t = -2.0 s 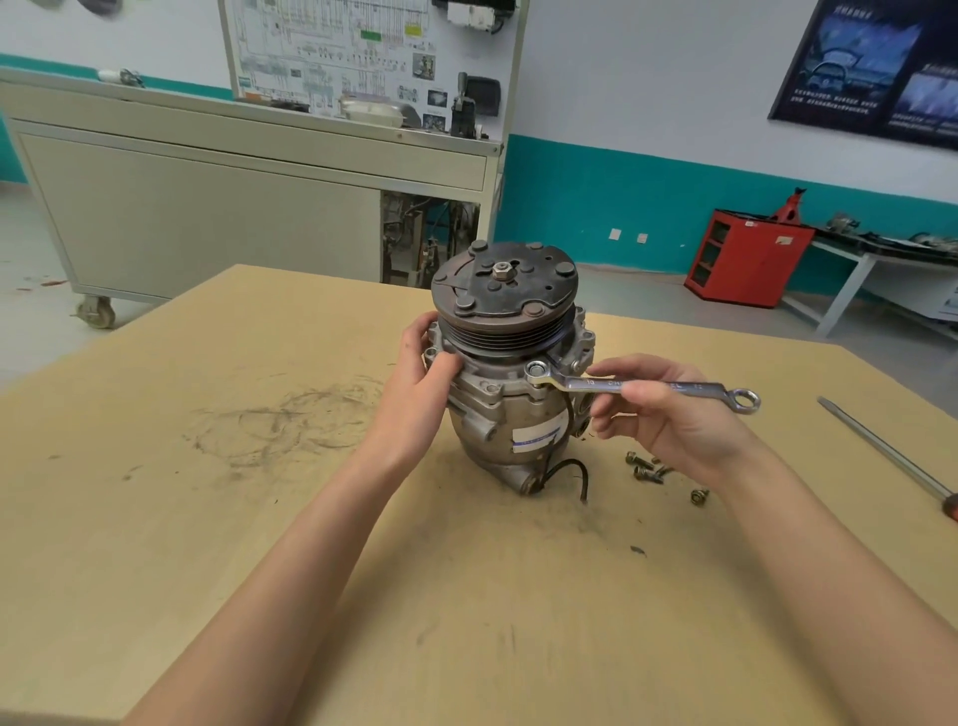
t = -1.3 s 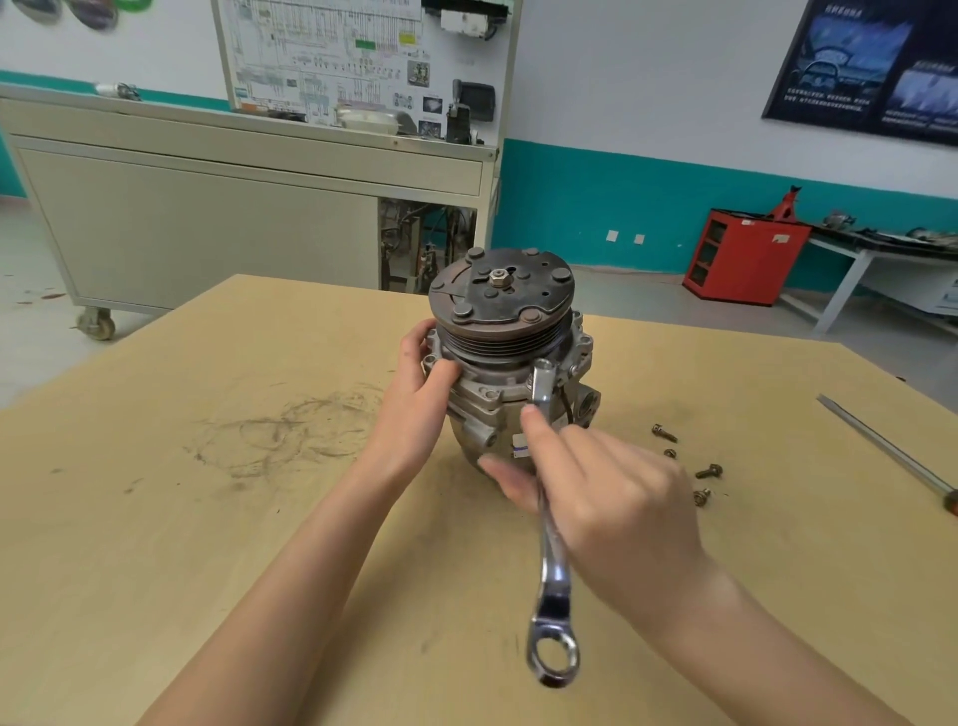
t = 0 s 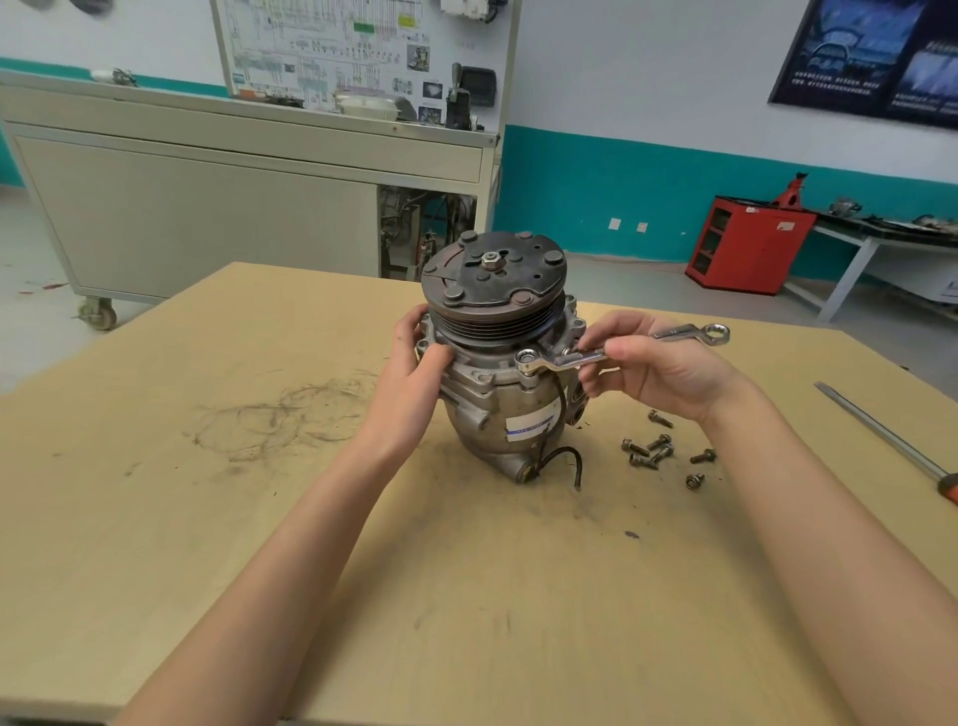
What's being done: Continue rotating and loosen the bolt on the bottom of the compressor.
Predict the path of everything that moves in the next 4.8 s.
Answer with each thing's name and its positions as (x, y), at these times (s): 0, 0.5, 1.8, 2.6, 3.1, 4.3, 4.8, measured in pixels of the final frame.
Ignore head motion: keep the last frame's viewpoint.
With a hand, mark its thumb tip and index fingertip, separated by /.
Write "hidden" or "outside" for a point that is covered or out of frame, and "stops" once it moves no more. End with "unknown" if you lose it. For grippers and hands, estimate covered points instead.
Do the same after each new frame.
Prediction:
silver double ring wrench: (626, 349) (573, 487) (621, 361) (552, 365) (570, 350) (628, 456) (680, 475)
right hand: (593, 342)/(571, 338) (512, 403)/(553, 386) (593, 360)/(566, 346) (516, 361)/(527, 348) (510, 344)/(517, 337) (611, 414)/(586, 437) (633, 475)/(618, 498)

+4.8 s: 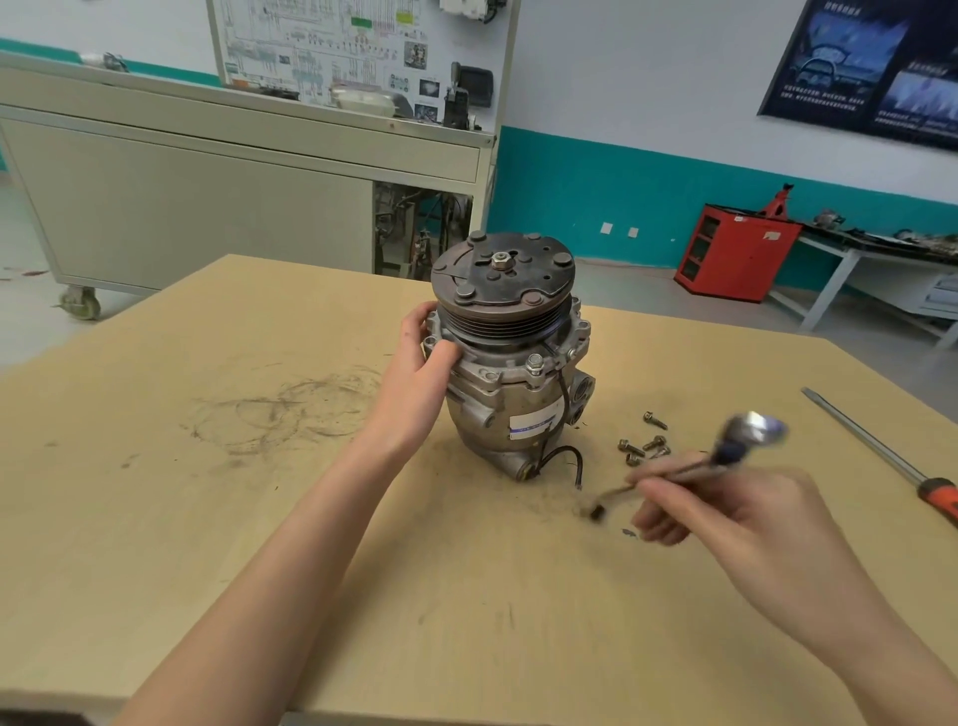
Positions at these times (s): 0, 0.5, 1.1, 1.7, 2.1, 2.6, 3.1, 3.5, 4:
silver double ring wrench: (684, 473) (521, 449) (575, 461) (616, 303) (693, 305) (490, 447) (619, 455) (612, 290) (695, 317)
right hand: (637, 472)/(624, 495) (517, 411)/(530, 388) (544, 443)/(543, 417) (621, 291)/(602, 297) (653, 290)/(624, 306) (475, 415)/(514, 387) (592, 416)/(559, 409) (614, 272)/(590, 290) (636, 301)/(607, 315)

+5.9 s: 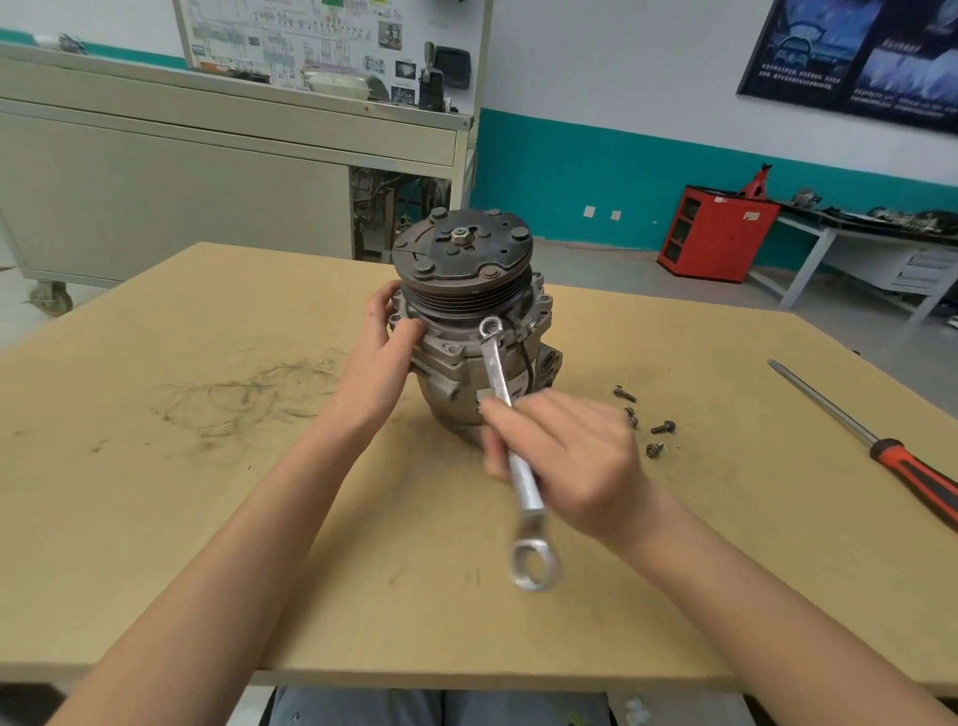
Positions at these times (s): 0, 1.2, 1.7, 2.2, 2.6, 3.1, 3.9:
silver double ring wrench: (513, 446) (527, 344) (695, 270) (585, 388) (442, 419) (411, 410) (566, 264)
right hand: (481, 403)/(489, 400) (507, 340)/(495, 331) (737, 148)/(605, 251) (530, 364)/(512, 327) (463, 376)/(442, 364) (438, 372)/(428, 369) (561, 257)/(545, 261)

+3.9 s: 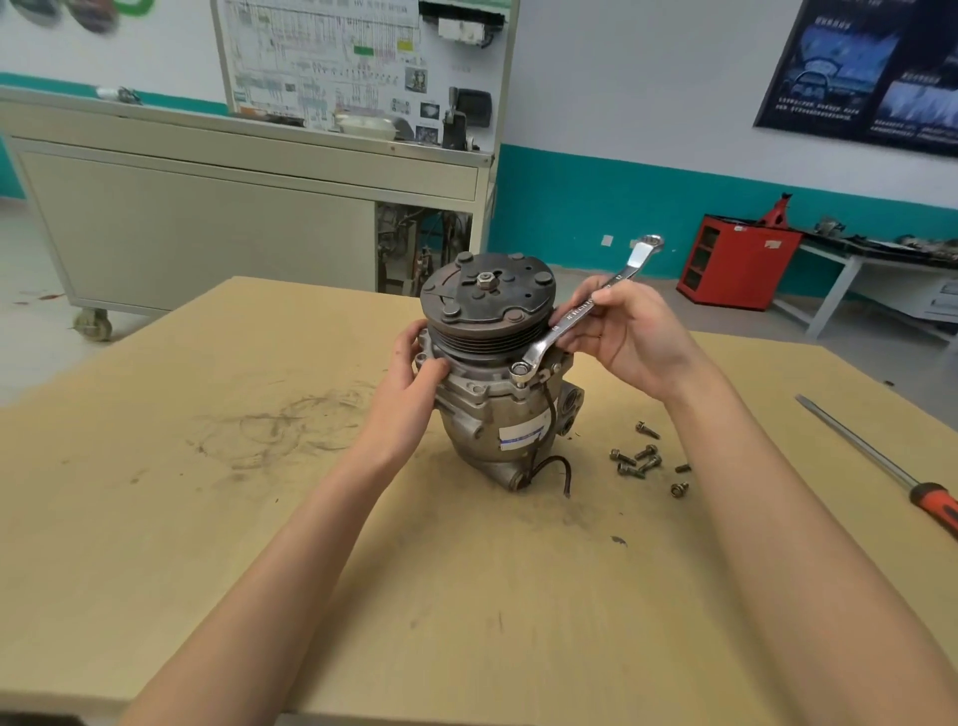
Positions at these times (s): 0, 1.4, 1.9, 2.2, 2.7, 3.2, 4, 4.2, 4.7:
silver double ring wrench: (588, 305) (454, 464) (643, 377) (592, 321) (643, 381) (474, 465) (656, 454) (708, 426) (548, 373)
right hand: (583, 299)/(568, 303) (471, 419)/(480, 424) (634, 372)/(609, 370) (584, 311)/(575, 315) (558, 354)/(555, 350) (458, 425)/(489, 415) (626, 407)/(597, 401) (647, 350)/(613, 337) (517, 353)/(529, 345)

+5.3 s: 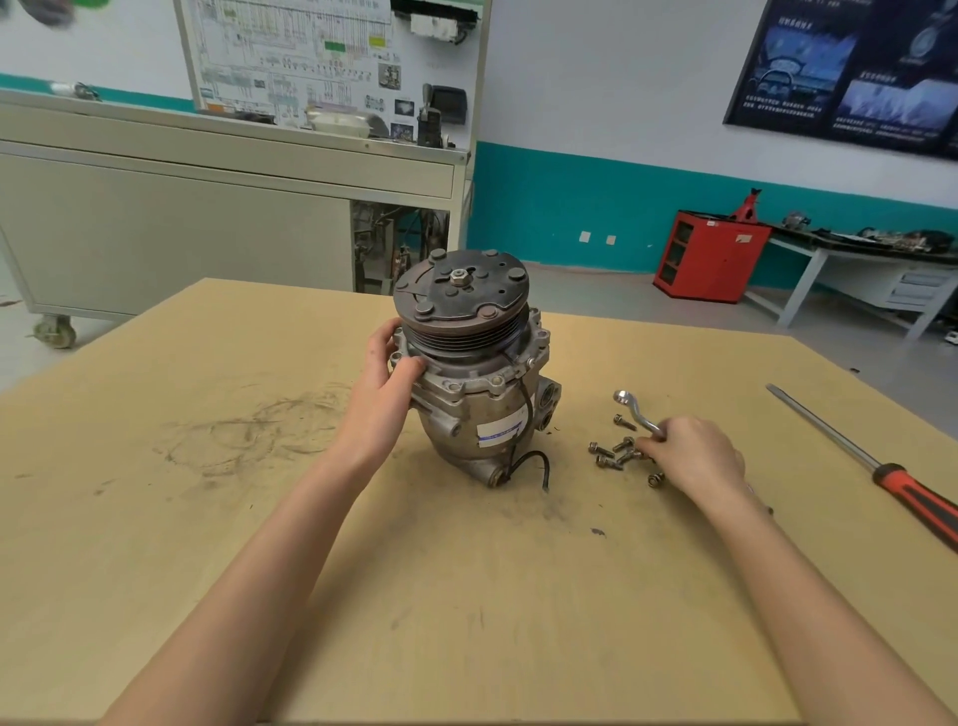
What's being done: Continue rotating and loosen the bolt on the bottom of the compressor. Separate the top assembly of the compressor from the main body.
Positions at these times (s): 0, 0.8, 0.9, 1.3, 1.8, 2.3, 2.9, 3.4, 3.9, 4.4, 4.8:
silver double ring wrench: (659, 431) (723, 492) stops
compressor top assembly with dark pulley: (463, 319) (463, 319) (463, 319) (469, 314) (497, 271) (338, 156) (197, 373) stops
grey metal compressor main body: (476, 430) (476, 430) (476, 430) (476, 430) (476, 430) (476, 430) (476, 430) (476, 430) (481, 392) (482, 386) (492, 404)
left hand: (413, 352)/(403, 310) (428, 347)/(404, 275) (444, 350)/(408, 253) (488, 355)/(454, 276) (524, 287)/(458, 206) (348, 130)/(332, 55) (198, 360)/(205, 307) (164, 330)/(110, 243) (475, 305)/(432, 365) (418, 379)/(428, 387) (439, 425)/(437, 364)
right hand: (640, 439)/(657, 457) (650, 390)/(672, 375) (586, 330)/(609, 282) (474, 362)/(484, 262) (511, 299)/(511, 226) (350, 165)/(354, 91) (190, 370)/(211, 313) (173, 360)/(236, 233) (525, 338)/(549, 391) (540, 392)/(537, 403) (532, 436)/(522, 395)

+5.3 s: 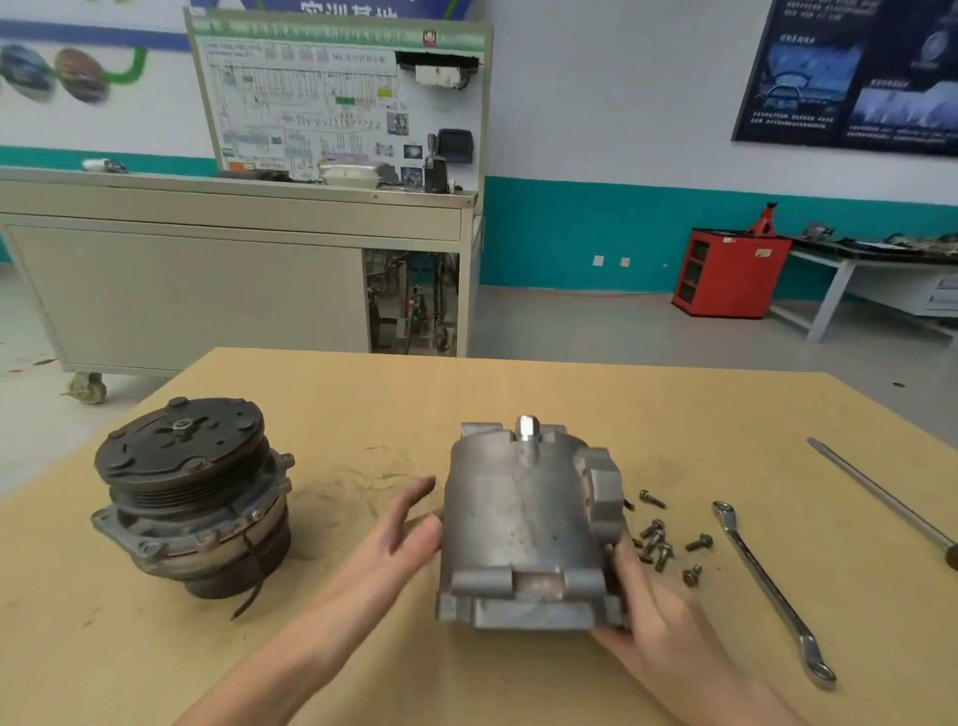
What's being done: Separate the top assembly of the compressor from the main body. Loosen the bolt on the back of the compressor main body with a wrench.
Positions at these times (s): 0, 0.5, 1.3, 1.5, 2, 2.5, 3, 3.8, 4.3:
silver double ring wrench: (769, 588) (769, 588) (766, 586) (763, 584) (793, 518) (738, 645) (751, 582) (503, 558) (731, 530)
grey metal compressor main body: (527, 527) (497, 598) (492, 666) (488, 667) (497, 665) (496, 708) (529, 659) (528, 682) (541, 670)
brass-coloured hex bolt: hidden (540, 594) (540, 594) (540, 594) (540, 594) (540, 594) (540, 594) (571, 558) (586, 540)
left hand: (441, 536)/(442, 472) (512, 688)/(431, 512) (463, 534)/(445, 434) (483, 584)/(460, 460) (517, 614)/(467, 472) (532, 603)/(497, 479) (583, 611)/(526, 492) (570, 602)/(524, 490) (566, 608)/(521, 514)
right hand: (565, 594)/(601, 517) (576, 693)/(580, 619) (740, 541)/(755, 560) (725, 546)/(766, 577) (738, 474)/(731, 494) (638, 580)/(621, 572) (668, 533)/(653, 542) (528, 513)/(540, 545) (689, 514)/(666, 523)

